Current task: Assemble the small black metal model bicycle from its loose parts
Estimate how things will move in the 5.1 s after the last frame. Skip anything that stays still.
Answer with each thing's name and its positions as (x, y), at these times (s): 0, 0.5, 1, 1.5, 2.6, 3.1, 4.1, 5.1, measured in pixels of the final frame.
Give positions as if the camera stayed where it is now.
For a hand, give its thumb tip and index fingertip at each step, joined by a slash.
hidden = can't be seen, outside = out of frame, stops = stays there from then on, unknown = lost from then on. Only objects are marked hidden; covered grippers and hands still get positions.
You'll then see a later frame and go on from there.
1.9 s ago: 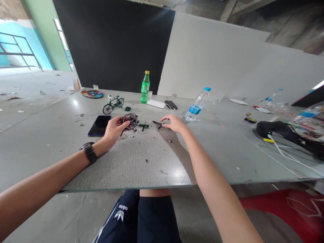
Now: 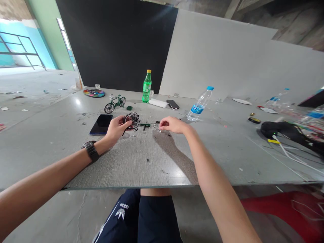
left hand: (133, 121)/(131, 120) (136, 124)/(134, 122) (138, 127)/(136, 125) (138, 128)/(136, 126) (138, 125)/(137, 124) stops
right hand: (159, 129)/(161, 130) (140, 124)/(142, 125) (137, 127)/(140, 127) (137, 128)/(139, 127) (139, 125)/(139, 125) stops

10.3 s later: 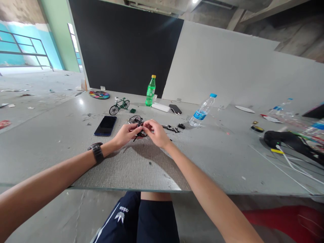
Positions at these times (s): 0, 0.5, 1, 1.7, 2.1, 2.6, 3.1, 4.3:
left hand: (143, 128)/(145, 130) (143, 129)/(143, 132) (142, 128)/(144, 131) (141, 128)/(140, 119) (137, 120)/(140, 128) (141, 125)/(141, 130) stops

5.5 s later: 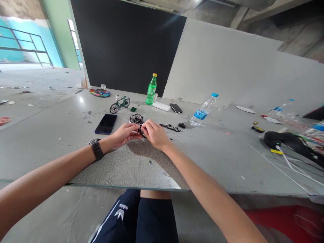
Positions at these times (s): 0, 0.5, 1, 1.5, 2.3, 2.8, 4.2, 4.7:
left hand: (140, 126)/(142, 129) (141, 125)/(141, 126) (140, 124)/(139, 123) (138, 131)/(141, 119) (138, 130)/(133, 118) (138, 127)/(134, 114) (132, 112)/(132, 117) (131, 112)/(131, 118)
right hand: (142, 128)/(142, 130) (151, 119)/(149, 119) (144, 125)/(147, 121) (151, 122)/(153, 120) (151, 123)/(153, 121) (153, 119)/(154, 119) (148, 123)/(149, 121) (148, 123)/(150, 120)

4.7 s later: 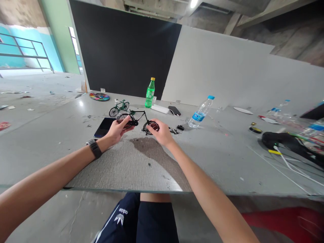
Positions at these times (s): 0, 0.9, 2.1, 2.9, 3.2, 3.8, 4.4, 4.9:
small black model bicycle: (138, 122) (139, 122) (139, 128) (138, 130) (132, 133) (127, 136) stops
left hand: (130, 116)/(130, 122) (132, 118)/(133, 123) (138, 130)/(137, 126) (136, 127)/(136, 128) (134, 127)/(134, 133) (132, 130)/(133, 134) (135, 128)/(137, 128) (136, 128)/(141, 128)
right hand: (147, 126)/(148, 123) (148, 125)/(150, 123) (148, 124)/(147, 122) (146, 126)/(145, 121) (143, 128)/(140, 126) (140, 129)/(137, 127) (140, 130)/(136, 126) (172, 129)/(171, 127)

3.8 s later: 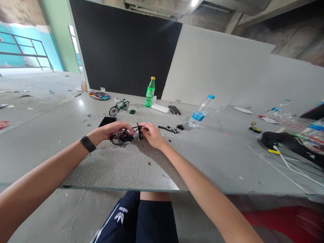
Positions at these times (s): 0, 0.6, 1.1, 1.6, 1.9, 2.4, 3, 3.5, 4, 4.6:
left hand: (132, 129)/(133, 133) (135, 127)/(137, 127) (136, 127)/(141, 127) stops
right hand: (140, 128)/(137, 127) (140, 129)/(136, 125) (172, 128)/(170, 127) (170, 133)/(169, 130) (167, 133)/(168, 133) (167, 126)/(164, 128) (163, 124)/(162, 127) (159, 130)/(156, 129) (165, 128)/(164, 127) (159, 135)/(160, 134)

